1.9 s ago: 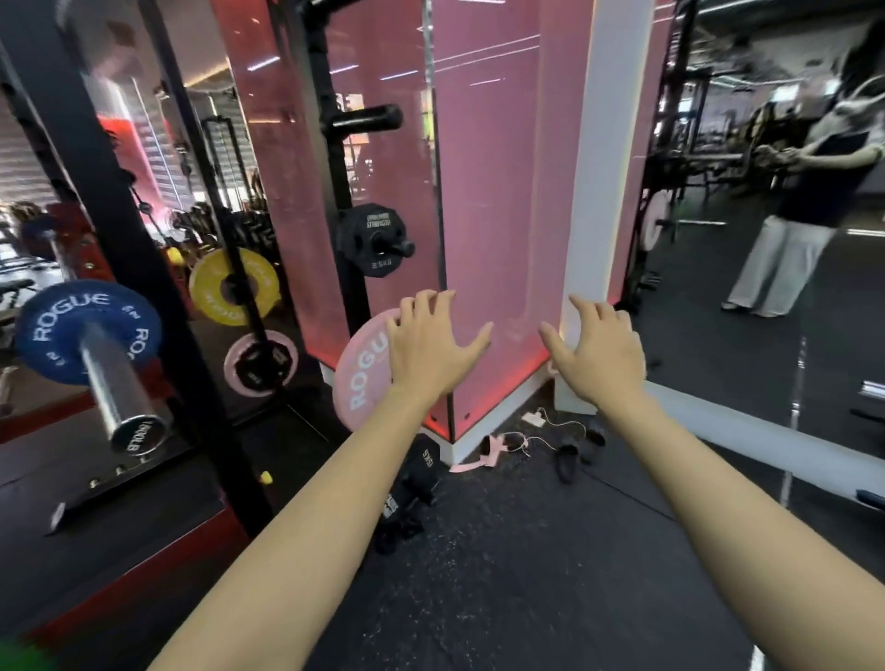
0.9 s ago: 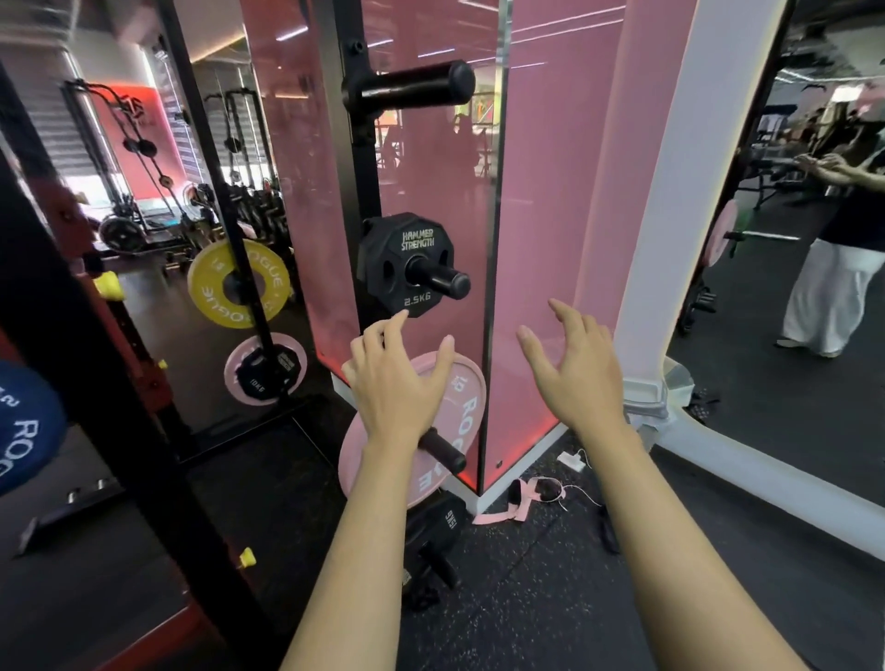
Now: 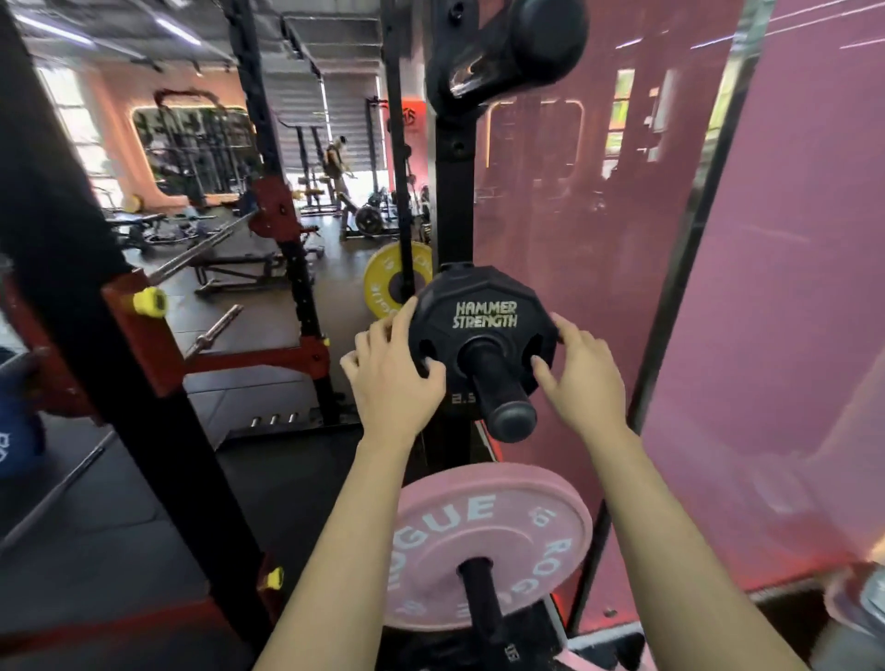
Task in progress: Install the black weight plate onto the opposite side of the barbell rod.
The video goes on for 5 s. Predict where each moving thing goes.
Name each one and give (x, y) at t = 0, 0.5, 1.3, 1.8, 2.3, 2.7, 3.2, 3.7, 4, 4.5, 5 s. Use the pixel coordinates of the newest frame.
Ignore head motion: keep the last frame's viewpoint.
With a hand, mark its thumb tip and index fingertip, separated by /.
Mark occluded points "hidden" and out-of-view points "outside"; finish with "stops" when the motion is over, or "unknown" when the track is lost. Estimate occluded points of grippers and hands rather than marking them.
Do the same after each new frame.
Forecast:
black 2.5 kg weight plate: (483, 346) (481, 349) (541, 595) outside hidden hidden outside outside outside outside outside
left hand: (428, 356)/(409, 301) (419, 356)/(405, 304) (423, 589)/(403, 515) outside unknown
right hand: (536, 354)/(555, 313) (539, 344)/(546, 314) (688, 628)/(676, 538) outside unknown

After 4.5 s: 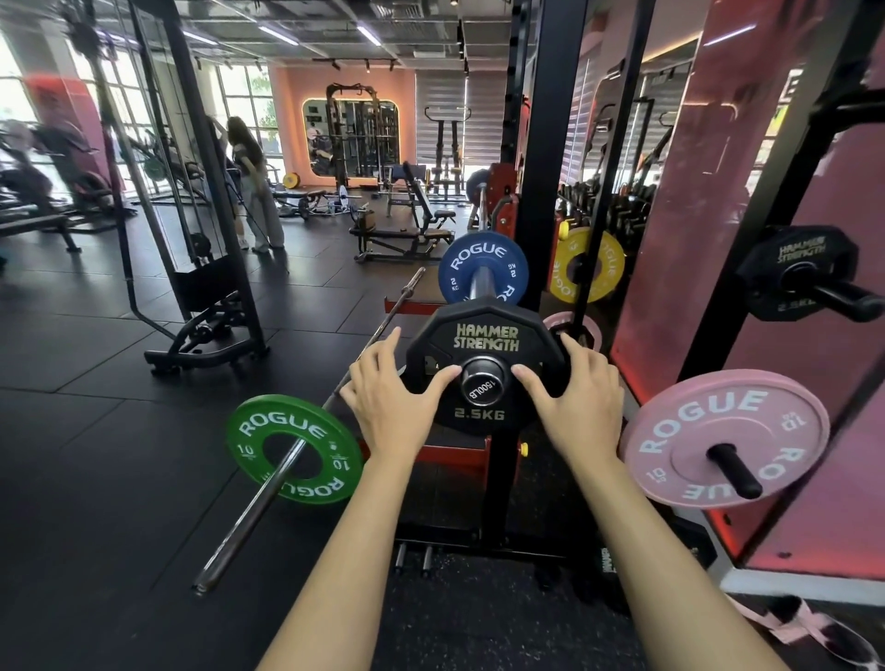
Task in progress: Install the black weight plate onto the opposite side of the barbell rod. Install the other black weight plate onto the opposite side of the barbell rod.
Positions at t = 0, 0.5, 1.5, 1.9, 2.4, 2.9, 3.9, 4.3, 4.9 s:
black 2.5 kg weight plate: (484, 372) (484, 328) (488, 283) stops
left hand: (456, 361)/(398, 330) (461, 319)/(415, 297) (468, 268)/(441, 251) (460, 281)/(434, 265) (450, 301)/(425, 282) (594, 367)/(560, 327) (844, 369)/(808, 335) (830, 350)/(798, 322) (837, 292)/(796, 278)
right hand: (521, 366)/(566, 336) (514, 320)/(548, 298) (507, 275)/(540, 256) (511, 285)/(538, 271) (510, 309)/(535, 287) (636, 388)/(674, 360) outside outside outside

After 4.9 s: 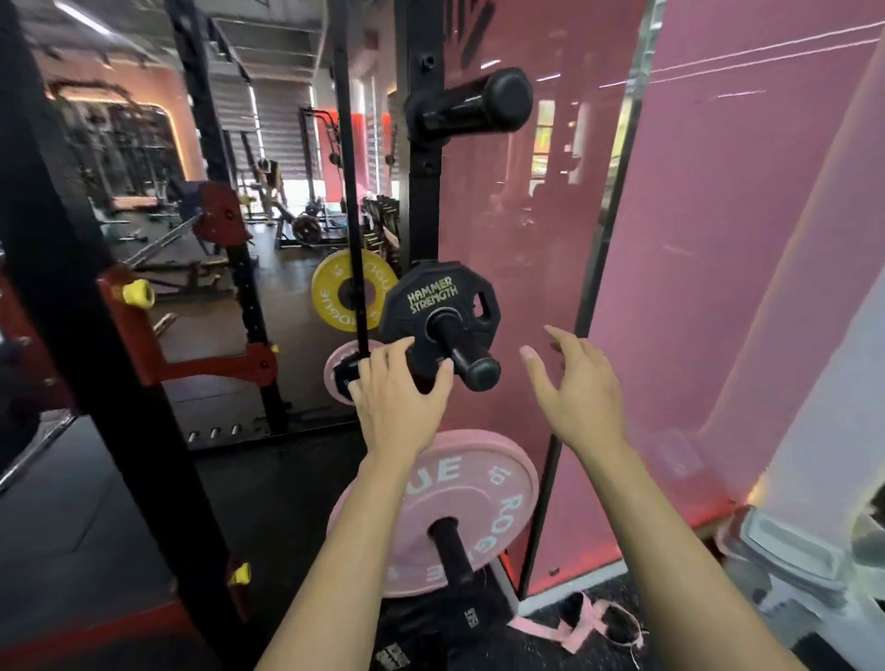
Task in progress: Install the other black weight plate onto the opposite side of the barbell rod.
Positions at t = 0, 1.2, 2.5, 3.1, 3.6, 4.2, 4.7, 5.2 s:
black 2.5 kg weight plate: (440, 318) (448, 329) outside hidden hidden outside outside outside
left hand: (443, 360)/(409, 341) (409, 345)/(389, 324) outside unknown
right hand: (530, 347)/(549, 325) (488, 306)/(497, 293) (342, 593)/(336, 540) unknown

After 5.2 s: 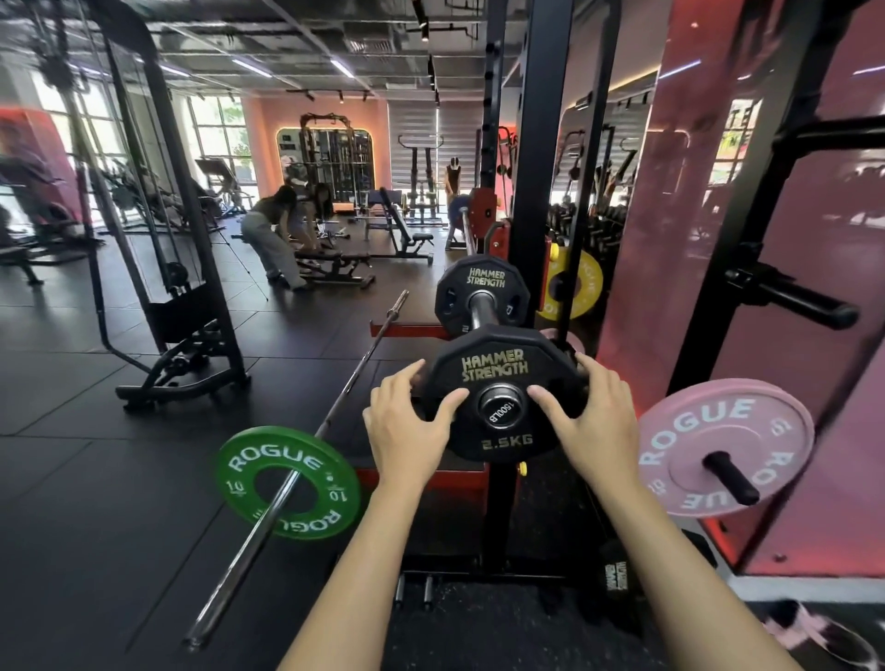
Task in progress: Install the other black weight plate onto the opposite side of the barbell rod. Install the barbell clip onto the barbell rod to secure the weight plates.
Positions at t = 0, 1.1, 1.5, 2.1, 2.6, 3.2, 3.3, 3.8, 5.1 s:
black 2.5 kg weight plate: (499, 397) (482, 312) (481, 309) stops
left hand: (462, 385)/(424, 363) (462, 299)/(430, 289) (459, 296)/(428, 290) (459, 322)/(428, 315) (475, 390)/(443, 375) (590, 447)/(536, 422) (641, 462)/(580, 435) outside (822, 330)/(791, 295)
right hand: (535, 385)/(577, 355) (508, 298)/(538, 281) (505, 292)/(538, 277) (517, 319)/(539, 304) (539, 383)/(563, 360) (658, 438)/(667, 396) (715, 458)/(718, 412) outside (875, 339)/outside

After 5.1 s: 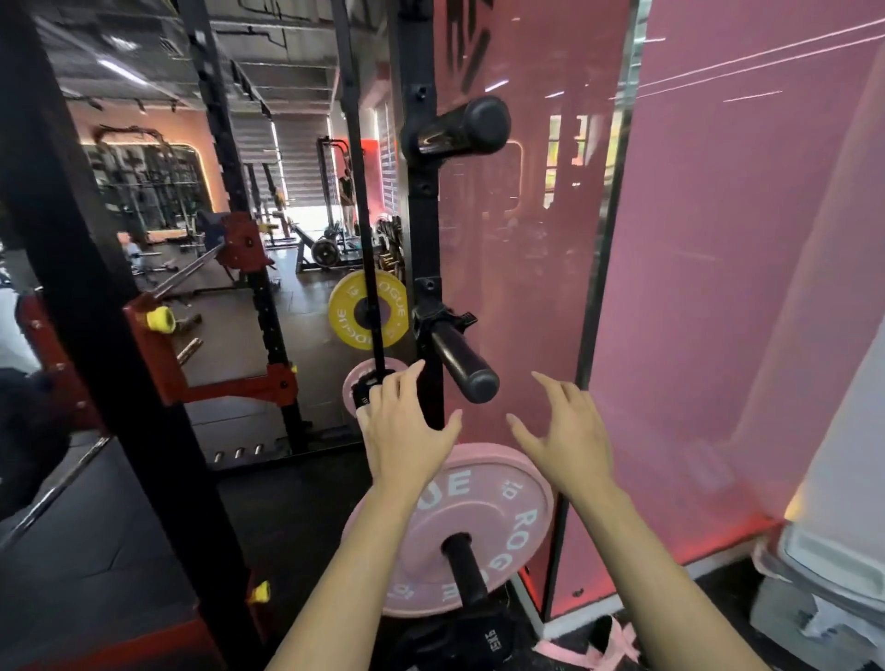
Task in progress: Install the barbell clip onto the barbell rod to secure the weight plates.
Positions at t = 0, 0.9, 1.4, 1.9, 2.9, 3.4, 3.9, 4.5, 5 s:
black barbell clip: (441, 329) (438, 331) (475, 383) (567, 491) outside hidden outside outside outside
left hand: (457, 409)/(421, 362) (429, 348)/(420, 305) (479, 407)/(447, 354) (578, 564)/(529, 455) unknown
right hand: (512, 415)/(536, 372) (453, 358)/(466, 340) (487, 410)/(507, 368) (592, 556)/(625, 485) outside unknown

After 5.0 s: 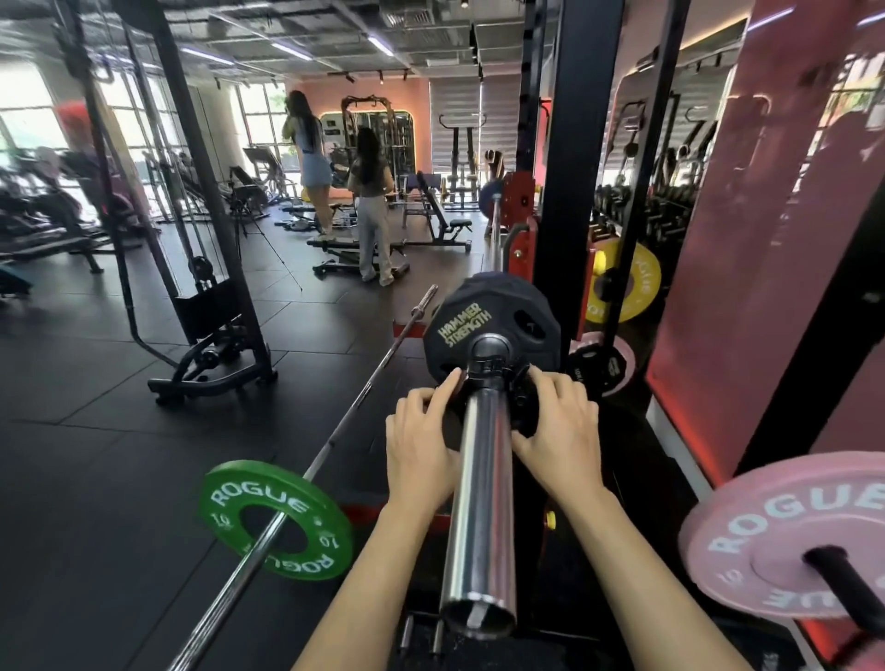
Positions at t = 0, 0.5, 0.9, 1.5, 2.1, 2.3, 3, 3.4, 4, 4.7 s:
black barbell clip: (489, 376) (494, 362) (489, 360) stops
left hand: (441, 425)/(452, 366) (467, 395)/(459, 356) (477, 382)/(465, 345) (484, 376)/(457, 329) (476, 373)/(489, 308) (474, 371)/(488, 310) (475, 380)/(472, 329) (479, 380)/(475, 330) (490, 437)/(461, 357) outside/(415, 543)
right hand: (510, 428)/(530, 364) (501, 405)/(537, 347) (497, 393)/(531, 339) (495, 395)/(515, 334) (493, 382)/(522, 302) (493, 383)/(514, 307) (505, 393)/(509, 318) (499, 378)/(515, 333) (499, 426)/(528, 351) outside/(559, 571)

